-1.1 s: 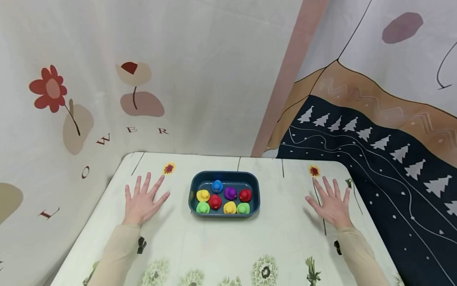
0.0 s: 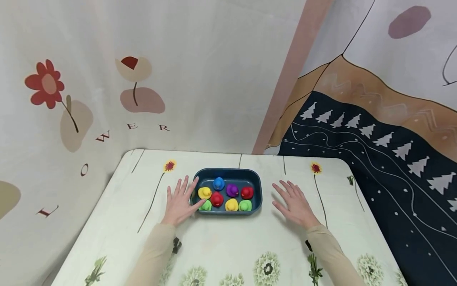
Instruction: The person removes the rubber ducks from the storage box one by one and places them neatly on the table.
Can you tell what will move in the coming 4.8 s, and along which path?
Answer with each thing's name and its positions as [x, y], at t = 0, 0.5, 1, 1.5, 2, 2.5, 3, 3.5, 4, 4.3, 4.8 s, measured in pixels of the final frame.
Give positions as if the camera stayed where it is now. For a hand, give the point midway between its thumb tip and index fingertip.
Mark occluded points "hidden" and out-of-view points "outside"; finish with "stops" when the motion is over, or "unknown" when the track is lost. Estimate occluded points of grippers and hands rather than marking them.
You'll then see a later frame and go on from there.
purple rubber duck: [232, 191] [232, 191] [232, 191] [232, 191] [230, 192] [230, 192] [233, 189] [241, 185] [252, 181] [260, 179] [273, 182]
right hand: [267, 194] [247, 191] [232, 191] [223, 188] [222, 193] [223, 191] [225, 189] [232, 184] [245, 180] [253, 178] [265, 180]

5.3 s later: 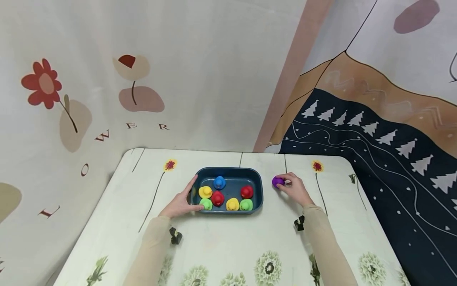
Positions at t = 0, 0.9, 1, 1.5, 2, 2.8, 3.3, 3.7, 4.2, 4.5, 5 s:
right hand: [271, 181] [277, 177] [277, 177] [278, 171] [263, 177] [232, 195] [226, 204] [225, 206] [221, 207] [221, 205] [225, 198]

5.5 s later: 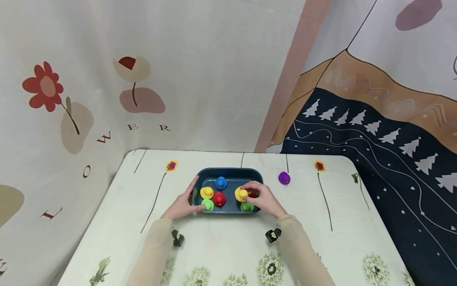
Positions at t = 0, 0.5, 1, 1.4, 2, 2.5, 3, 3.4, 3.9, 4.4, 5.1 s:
yellow rubber duck: [241, 194] [254, 190] [266, 188] [275, 188] [290, 190] [299, 187] [300, 183] stops
right hand: [236, 194] [249, 190] [262, 188] [271, 188] [287, 189] [295, 187] [297, 182] [295, 179] [297, 178] [295, 175] [279, 180]

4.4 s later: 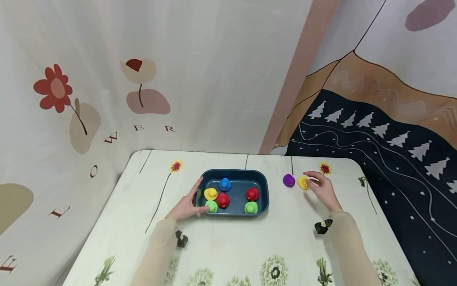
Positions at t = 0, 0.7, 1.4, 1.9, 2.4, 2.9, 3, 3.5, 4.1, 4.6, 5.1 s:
red rubber duck: [252, 195] [252, 195] [252, 195] [252, 195] [252, 195] [248, 192] [245, 192] [241, 194] [240, 194] [240, 192] [246, 188]
right hand: [300, 178] [283, 182] [263, 191] [249, 193] [242, 192] [237, 191] [236, 191] [233, 194] [232, 194] [233, 191] [241, 187]

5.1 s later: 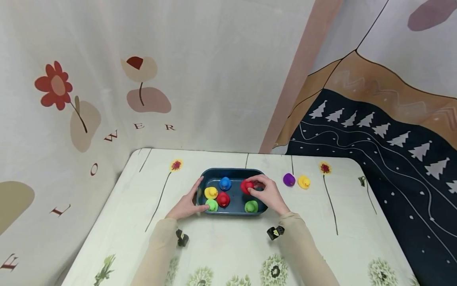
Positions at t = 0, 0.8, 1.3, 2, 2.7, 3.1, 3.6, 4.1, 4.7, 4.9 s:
red rubber duck: [247, 187] [268, 191] [281, 191] [302, 195] [317, 192] [320, 187] stops
right hand: [242, 186] [263, 189] [277, 190] [298, 195] [314, 192] [317, 185] [317, 183] [318, 181] [305, 181] [298, 182]

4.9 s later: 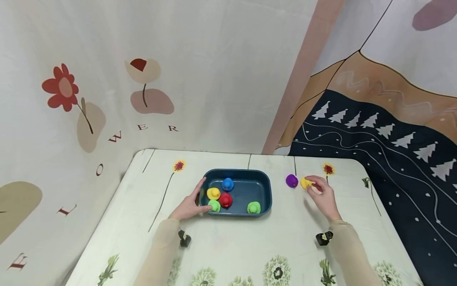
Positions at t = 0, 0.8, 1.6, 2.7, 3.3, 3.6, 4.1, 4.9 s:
green rubber duck: [253, 207] [253, 207] [253, 207] [252, 207] [250, 206] [249, 205] [249, 203] [258, 194]
right hand: [301, 183] [273, 191] [253, 200] [245, 207] [244, 205] [242, 206] [243, 203] [254, 195]

